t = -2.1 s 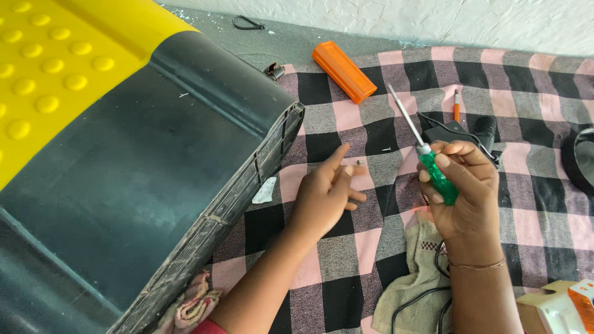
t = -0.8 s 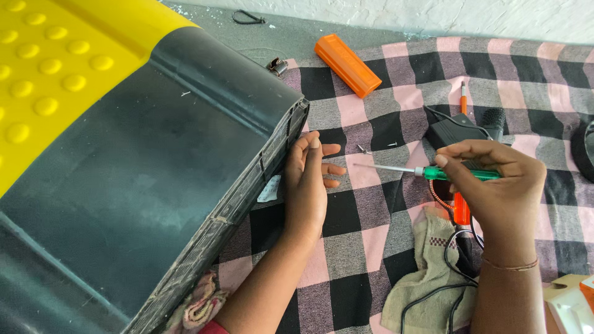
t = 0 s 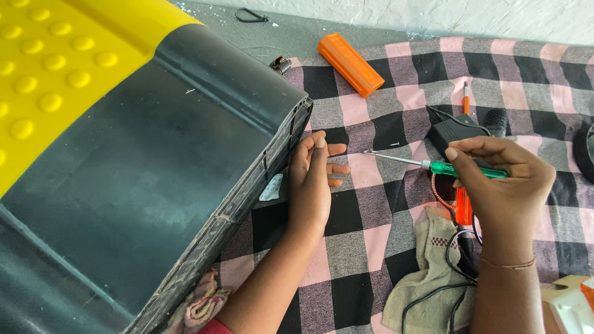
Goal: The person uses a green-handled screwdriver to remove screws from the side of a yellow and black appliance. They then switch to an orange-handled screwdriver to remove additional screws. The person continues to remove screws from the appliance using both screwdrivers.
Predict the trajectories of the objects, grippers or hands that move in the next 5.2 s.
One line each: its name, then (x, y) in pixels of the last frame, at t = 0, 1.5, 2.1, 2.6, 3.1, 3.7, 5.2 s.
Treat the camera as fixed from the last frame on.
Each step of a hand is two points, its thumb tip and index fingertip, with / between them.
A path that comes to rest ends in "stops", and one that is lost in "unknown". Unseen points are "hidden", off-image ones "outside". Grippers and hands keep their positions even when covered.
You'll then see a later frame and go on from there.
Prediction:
green-handled screwdriver: (434, 166) (445, 170) (367, 183) (340, 224) (332, 222) (334, 222) (337, 220)
left hand: (320, 140)/(327, 135) (316, 134)/(352, 129) (306, 146)/(345, 138) (290, 193)/(300, 178) (290, 197)/(295, 175) (292, 196)/(294, 173) (292, 196)/(295, 188)
right hand: (454, 151)/(459, 150) (470, 149)/(477, 146) (382, 191)/(366, 194) (346, 235)/(344, 245) (334, 238)/(350, 236) (335, 236)/(347, 234) (341, 238)/(339, 218)

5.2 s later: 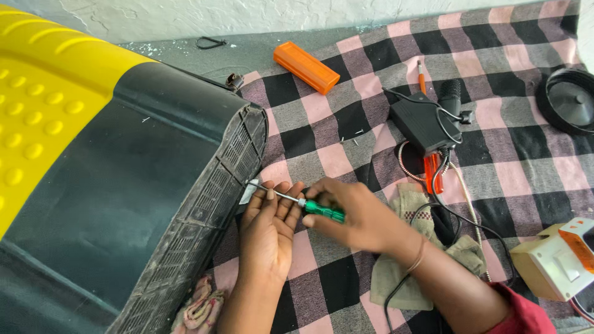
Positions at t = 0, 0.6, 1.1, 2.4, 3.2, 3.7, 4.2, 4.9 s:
left hand: (271, 192)/(274, 185) (269, 190)/(278, 179) (273, 190)/(285, 183) (274, 191)/(274, 183) (275, 193)/(275, 181) (278, 193)/(280, 190) (280, 194)/(285, 189) (280, 194)/(285, 186)
right hand: (312, 219)/(312, 203) (312, 222)/(320, 213) (329, 213)/(321, 209) (315, 219)/(308, 191) (323, 212)/(319, 194) (320, 214)/(330, 210) (317, 219)/(322, 213) (320, 222)/(322, 217)

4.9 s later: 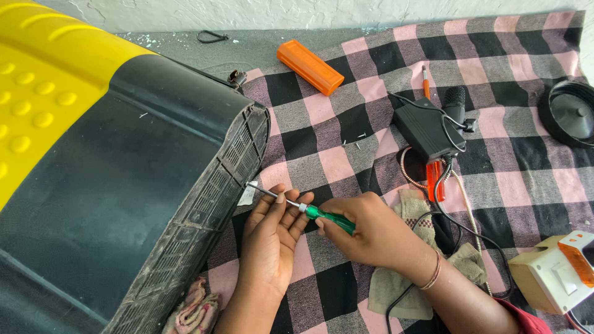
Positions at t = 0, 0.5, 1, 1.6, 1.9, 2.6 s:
left hand: (279, 196)/(285, 187) (279, 197)/(282, 190) (268, 197)/(273, 181) (233, 196)/(265, 176) (232, 198)/(264, 176) (234, 202)/(256, 176)
right hand: (320, 227)/(322, 222) (309, 233)/(321, 224) (312, 226)/(321, 214) (308, 223)/(319, 214) (307, 224)/(315, 214) (309, 216)/(311, 205)

